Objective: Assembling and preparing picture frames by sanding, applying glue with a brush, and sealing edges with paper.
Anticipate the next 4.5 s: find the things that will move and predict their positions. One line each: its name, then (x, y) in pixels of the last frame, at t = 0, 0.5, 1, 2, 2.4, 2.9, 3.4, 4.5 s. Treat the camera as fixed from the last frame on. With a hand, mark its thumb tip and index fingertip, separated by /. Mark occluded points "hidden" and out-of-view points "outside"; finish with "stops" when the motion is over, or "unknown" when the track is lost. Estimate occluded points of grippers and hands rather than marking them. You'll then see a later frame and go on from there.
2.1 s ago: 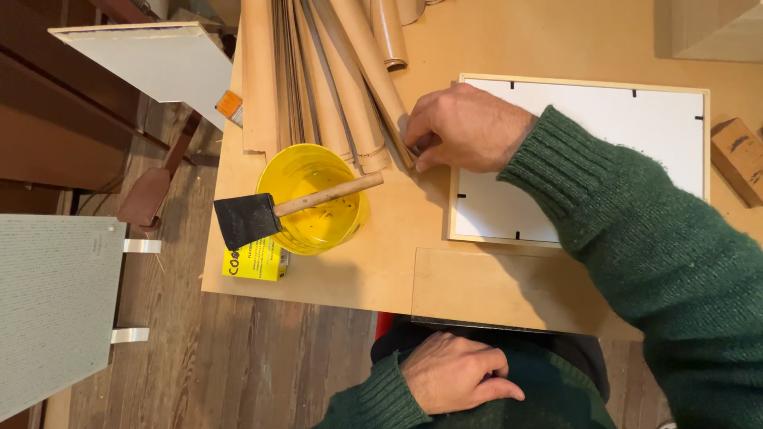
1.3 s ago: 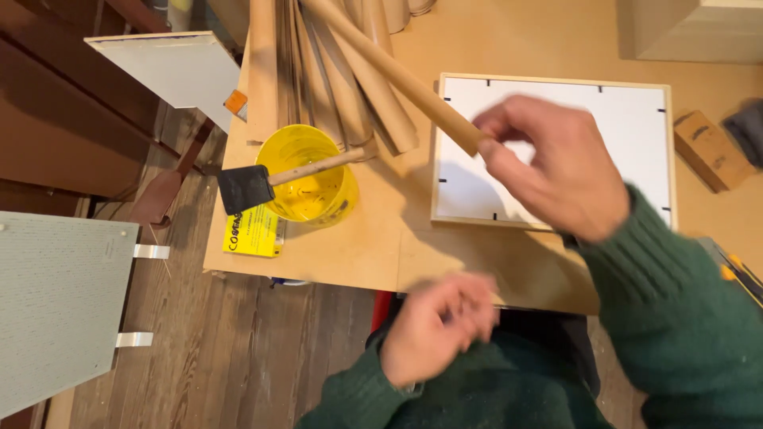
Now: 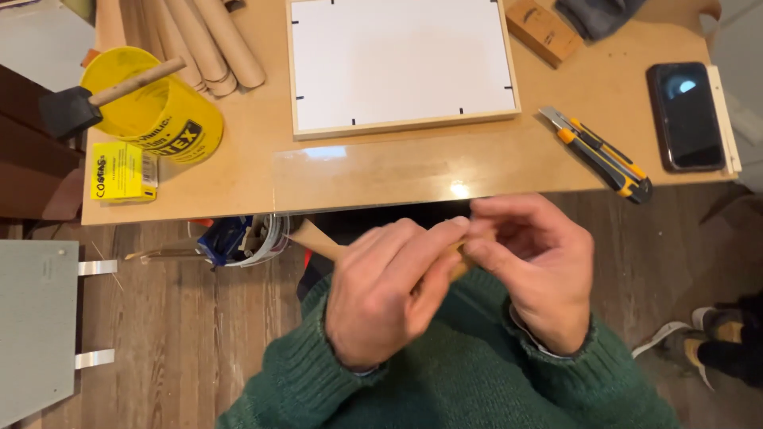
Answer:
brown paper strip: (346, 254) (382, 263) (382, 272) (426, 246) (586, 205) (522, 192) (422, 178) (408, 173)
curled brown paper strip: hidden hidden hidden (431, 189) (464, 44) stops
left hand: (450, 258)/(456, 218) (439, 256)/(433, 233) (414, 272)/(424, 261) (401, 280)/(408, 258) (389, 10)/outside (417, 237)/(421, 229) (346, 166)/(321, 172) (330, 176)/(315, 171)
right hand: (473, 244)/(482, 205) (454, 259)/(469, 234) (444, 267)/(460, 232) (487, 138)/(482, 130) (711, 195)/(708, 193) (652, 160)/(662, 163) (513, 169)/(538, 148) (501, 168)/(524, 146)

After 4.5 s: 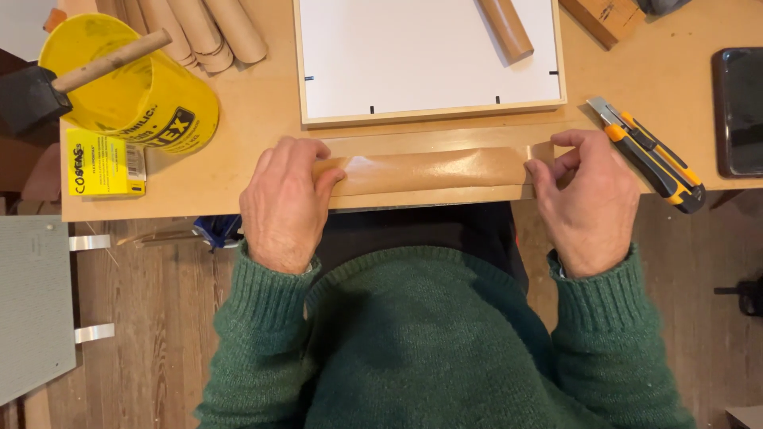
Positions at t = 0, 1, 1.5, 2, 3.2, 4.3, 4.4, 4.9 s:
brown paper strip: (429, 169) (444, 165) (435, 168) (429, 162) (334, 168) (373, 169) (375, 169) (389, 174)
black foam brush with wooden handle: (78, 77) (78, 77) (78, 77) (78, 77) (81, 81) (308, 55) (333, 52) (537, 159)
left hand: (340, 171)/(323, 165) (338, 220)/(333, 171) (337, 216)/(329, 170) (339, 219)/(329, 172) (332, 224)/(311, 185) (337, 216)/(311, 182) stops
right hand: (534, 165)/(564, 143) (553, 203)/(596, 142) (537, 206)/(583, 149) (397, 249)/(418, 178) (79, 59)/(90, 50) unknown

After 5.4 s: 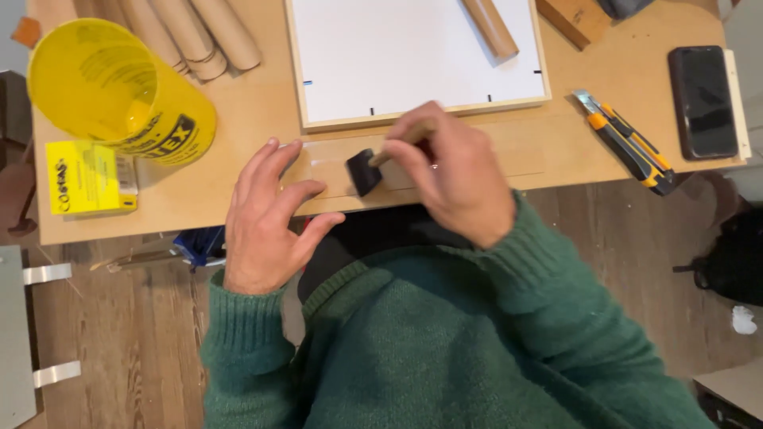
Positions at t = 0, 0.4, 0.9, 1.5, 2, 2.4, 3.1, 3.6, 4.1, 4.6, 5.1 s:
brown paper strip: (399, 170) (436, 162) (374, 171) (402, 177) stops
black foam brush with wooden handle: (387, 155) (605, 131) (426, 149) (438, 155) (605, 139) (551, 139) (310, 165) (261, 154) (291, 151) (265, 181) (565, 166)
left hand: (337, 219)/(316, 190) (338, 219)/(318, 189) (334, 218)/(317, 190) (324, 247)/(301, 235) (400, 257)/(388, 245) (397, 252)/(386, 245) stops
right hand: (401, 143)/(410, 133) (603, 112)/(617, 111) (445, 138)/(454, 128) (463, 147)/(469, 134) (637, 136)/(646, 118) (539, 126)/(555, 120) (288, 170)/(311, 155) (257, 175)/(283, 155) (289, 172)/(308, 152) (265, 203)/(286, 179) (591, 151)/(590, 166)

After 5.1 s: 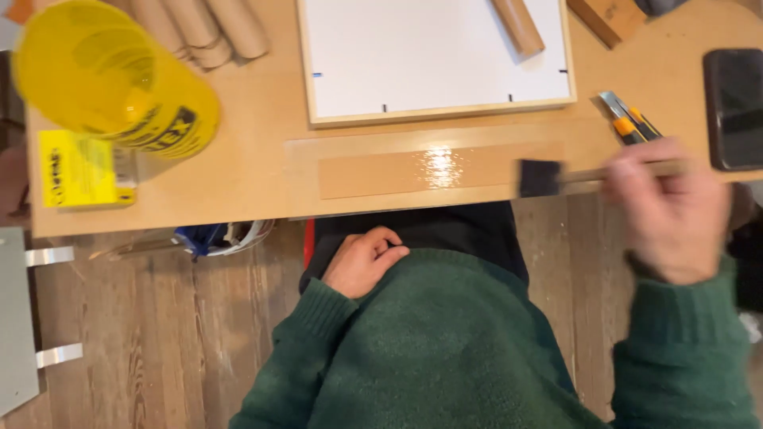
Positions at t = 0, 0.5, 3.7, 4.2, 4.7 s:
brown paper strip: (423, 170) (423, 170) (423, 170) (423, 170) (461, 175)
black foam brush with wooden handle: (590, 175) (474, 149) hidden hidden hidden
right hand: (621, 161)/(618, 177) (508, 135)/(505, 135) unknown

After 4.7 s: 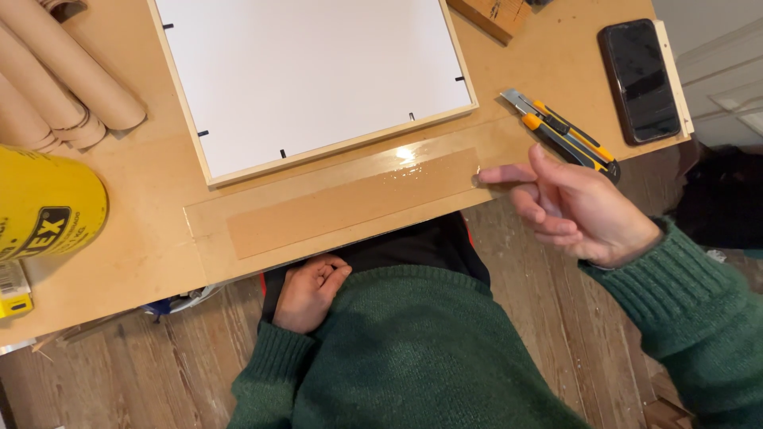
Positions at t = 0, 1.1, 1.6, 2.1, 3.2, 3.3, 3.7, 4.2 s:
brown paper strip: (355, 204) (362, 201) (357, 186) (369, 131) (367, 105) stops
left hand: (346, 270)/(343, 273) (364, 284)/(358, 281) (336, 253)/(310, 232) (245, 226)/(224, 217) (204, 145)/(192, 156) (205, 145)/(192, 156) (206, 149)/(190, 156) (214, 162)/(180, 158)
right hand: (545, 145)/(487, 179) (488, 161)/(486, 149) (480, 138)/(479, 131) (498, 62)/(504, 62) (486, 54)/(485, 55) (480, 54)/(480, 53) (480, 54)/(483, 54) (477, 56)/(476, 53)

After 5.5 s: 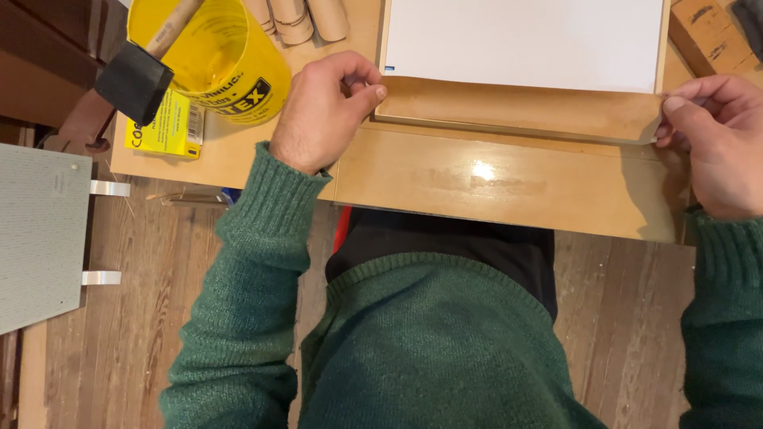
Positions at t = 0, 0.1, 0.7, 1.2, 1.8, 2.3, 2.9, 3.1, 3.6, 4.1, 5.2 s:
left hand: (379, 91)/(373, 85) (378, 90)/(371, 89) (381, 99)/(356, 82) (382, 102)/(357, 87) (380, 103)/(355, 89) (379, 101)/(356, 90) (369, 101)/(351, 90) (364, 102)/(348, 98) (405, 159)/(395, 153) (367, 119)/(353, 127) (391, 101)/(370, 142)

